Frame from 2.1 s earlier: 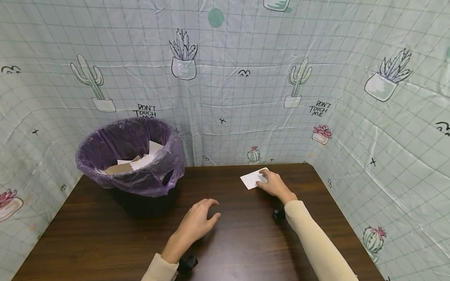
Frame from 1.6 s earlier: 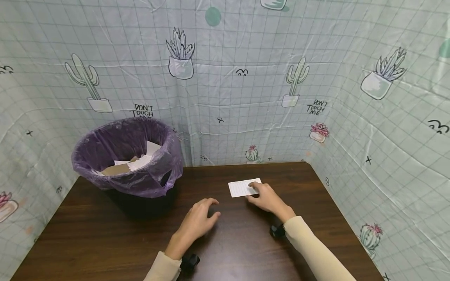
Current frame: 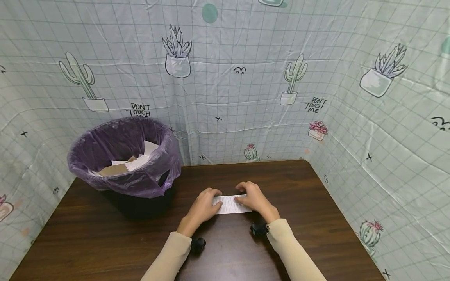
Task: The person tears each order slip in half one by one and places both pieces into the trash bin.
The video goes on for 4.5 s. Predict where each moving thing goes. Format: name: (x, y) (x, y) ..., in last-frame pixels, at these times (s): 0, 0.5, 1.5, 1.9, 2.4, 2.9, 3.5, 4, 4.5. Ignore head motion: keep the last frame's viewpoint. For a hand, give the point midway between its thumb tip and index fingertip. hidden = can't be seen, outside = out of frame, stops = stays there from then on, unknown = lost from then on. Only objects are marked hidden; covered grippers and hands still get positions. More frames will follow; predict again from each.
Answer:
white lined order slip: (231, 205) (231, 205) (224, 216) (220, 221) (217, 224) (216, 225) stops
left hand: (224, 198) (222, 204) (217, 206) (215, 209) (213, 212) (212, 213) (210, 215) stops
right hand: (237, 194) (236, 198) (228, 205) (225, 209) (223, 212) (221, 213) (218, 216) (218, 216) (223, 211)

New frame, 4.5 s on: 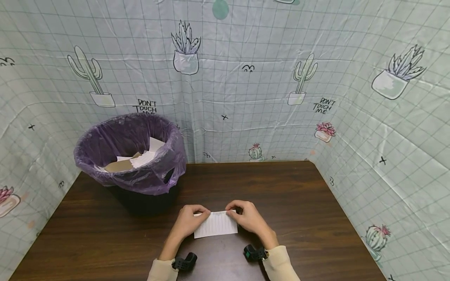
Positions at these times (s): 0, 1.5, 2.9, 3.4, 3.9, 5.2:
white lined order slip: (216, 224) (221, 215) (222, 213) (223, 212) (223, 211) (230, 210)
left hand: (212, 211) (202, 212) (201, 212) (201, 212) (201, 212) (200, 203)
right hand: (227, 210) (239, 206) (242, 205) stops

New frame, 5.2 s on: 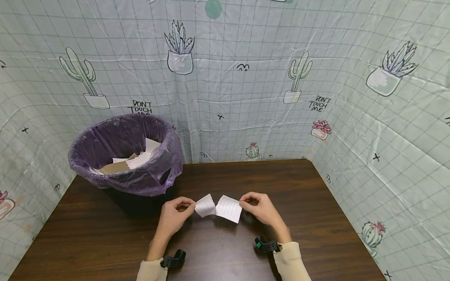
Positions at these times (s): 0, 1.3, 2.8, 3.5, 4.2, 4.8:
white lined order slip: (228, 209) (236, 200) (205, 166) (180, 146) (157, 139) (144, 140)
white lined half of an order slip: (205, 206) (207, 205) (153, 174) (127, 162) (109, 154) (109, 150)
left hand: (198, 204) (198, 199) (136, 168) (108, 156) (91, 145) (91, 144)
right hand: (242, 202) (249, 193) (223, 159) (199, 140) (176, 132) (163, 131)

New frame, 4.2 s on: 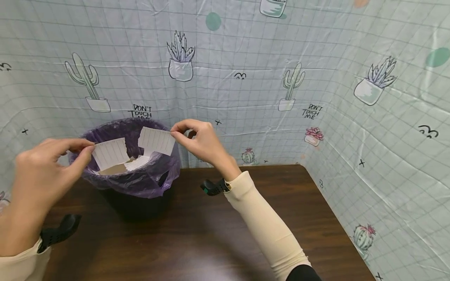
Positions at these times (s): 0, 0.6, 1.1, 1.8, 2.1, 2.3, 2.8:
white lined order slip: (156, 140) (144, 141) (138, 139) (138, 148) (141, 148) (142, 148) (140, 159)
left hand: (94, 144) (93, 143) (96, 147) (102, 151) (106, 151) (113, 153) (136, 165)
right hand: (175, 134) (162, 134) (157, 132) (155, 139) (154, 139) (154, 139) (174, 145)

